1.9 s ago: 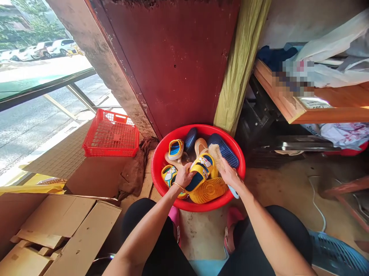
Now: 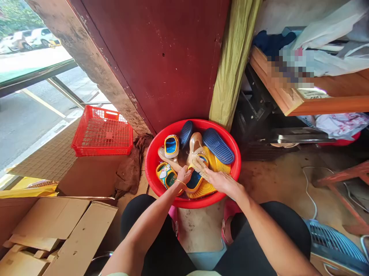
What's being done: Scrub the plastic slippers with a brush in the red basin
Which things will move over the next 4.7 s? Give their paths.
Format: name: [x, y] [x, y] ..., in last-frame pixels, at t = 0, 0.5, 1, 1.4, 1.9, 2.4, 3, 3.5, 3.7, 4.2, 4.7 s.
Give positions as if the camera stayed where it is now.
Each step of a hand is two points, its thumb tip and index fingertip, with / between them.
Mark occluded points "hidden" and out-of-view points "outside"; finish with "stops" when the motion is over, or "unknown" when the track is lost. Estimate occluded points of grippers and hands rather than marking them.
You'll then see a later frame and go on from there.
scrub brush with light blue handle: [209, 173] [226, 169] [209, 185] [206, 182] [204, 187] [222, 187] [221, 173] [223, 167] [222, 168] [221, 175] [210, 175]
yellow cartoon sandal with blue insole: [195, 176] [198, 167] [183, 154] [187, 155] [185, 159] [192, 162] [192, 162] [193, 148] [173, 140] [189, 145] [189, 145]
beige plastic sandal: [196, 143] [196, 143] [196, 143] [196, 143] [196, 143] [196, 143] [196, 143] [196, 143] [196, 143] [200, 152] [201, 152]
left hand: [192, 168]/[192, 172] [195, 167]/[192, 163] [186, 152]/[183, 152] [185, 156]/[186, 159] [183, 157]/[184, 161] [197, 166]/[190, 162] [198, 169]/[190, 168] [194, 158]/[185, 147] [172, 142]/[169, 142] [198, 164]/[192, 158] [196, 162]/[193, 163]
right hand: [211, 180]/[203, 170] [225, 170]/[222, 157] [208, 186]/[200, 175] [201, 180]/[194, 173] [198, 185]/[192, 180] [217, 187]/[210, 183] [217, 174]/[212, 168] [219, 170]/[215, 160] [219, 170]/[215, 161] [217, 176]/[213, 170] [210, 178]/[206, 167]

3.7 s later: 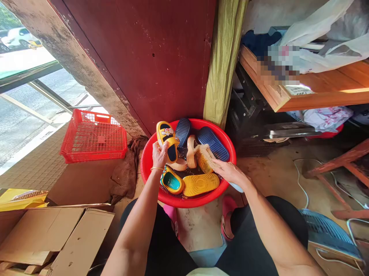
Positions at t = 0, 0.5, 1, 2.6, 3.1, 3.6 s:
scrub brush with light blue handle: [218, 166] [217, 173] [207, 174] [226, 163] [216, 163] [209, 156]
yellow cartoon sandal with blue insole: [167, 141] [184, 145] stops
beige plastic sandal: [191, 152] [195, 152] [196, 151] [193, 158] [192, 164] [192, 168]
left hand: [167, 143]/[164, 143] [194, 164]/[188, 158] [192, 161]/[189, 163] [183, 161]/[188, 161] [187, 173]/[191, 173] [189, 171]/[194, 174]
right hand: [215, 168]/[211, 160] [213, 174]/[210, 169] [207, 177]/[202, 166] [224, 171]/[221, 157] [217, 169]/[213, 160] [212, 166]/[206, 156]

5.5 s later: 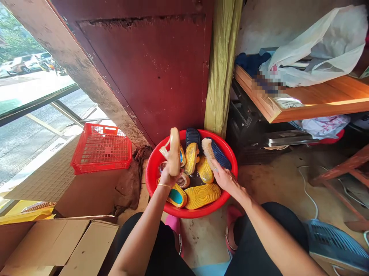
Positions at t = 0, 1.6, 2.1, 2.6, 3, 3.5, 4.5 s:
scrub brush with light blue handle: [214, 163] [212, 161] [196, 185] [212, 178] [198, 184] [214, 175] [224, 176]
beige plastic sandal: [172, 152] [184, 152] stops
yellow sandal with ridged sole: [202, 195] [207, 189] [200, 183] [193, 177] [197, 173] [198, 175] [200, 178]
left hand: [173, 160]/[178, 160] [203, 194]/[197, 188] unknown
right hand: [214, 172]/[210, 160] [214, 166]/[213, 158] [202, 192]/[196, 181] [213, 181]/[210, 172] [200, 195]/[196, 182] [213, 183]/[210, 171] [222, 184]/[220, 173]

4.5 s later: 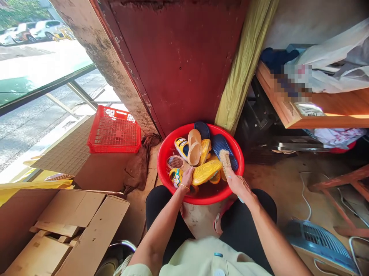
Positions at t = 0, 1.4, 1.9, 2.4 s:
scrub brush with light blue handle: [230, 172] [232, 174] [218, 172] [211, 168]
yellow cartoon sandal with blue insole: [205, 150] [206, 150] [202, 167] [204, 170]
yellow sandal with ridged sole: [206, 172] [181, 154] stops
left hand: [194, 167]/[198, 170] [206, 161]/[203, 157] [198, 174]/[199, 167] [201, 180]/[200, 168]
right hand: [228, 179]/[226, 169] [232, 181]/[232, 169] [220, 181]/[219, 169] [213, 179]/[209, 169]

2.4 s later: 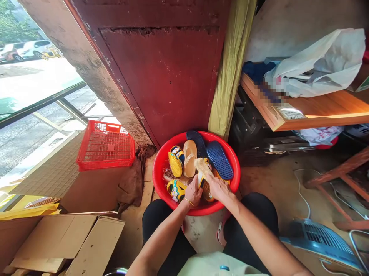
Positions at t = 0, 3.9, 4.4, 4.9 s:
scrub brush with light blue handle: [208, 176] [231, 191] [229, 192] [225, 191]
yellow cartoon sandal with blue insole: [201, 179] [180, 158] stops
yellow plastic clog slipper: [208, 193] [208, 193] [216, 176] [213, 174]
right hand: [211, 187]/[207, 177] [229, 193]/[224, 187] [227, 191]/[223, 186] [221, 192]/[219, 184]

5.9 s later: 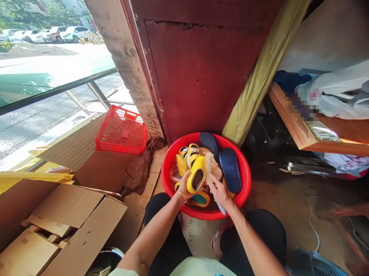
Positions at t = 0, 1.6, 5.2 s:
scrub brush with light blue handle: [214, 179] [218, 200] [216, 172]
right hand: [212, 184]/[210, 175] [214, 200]/[208, 191] [214, 183]/[211, 172]

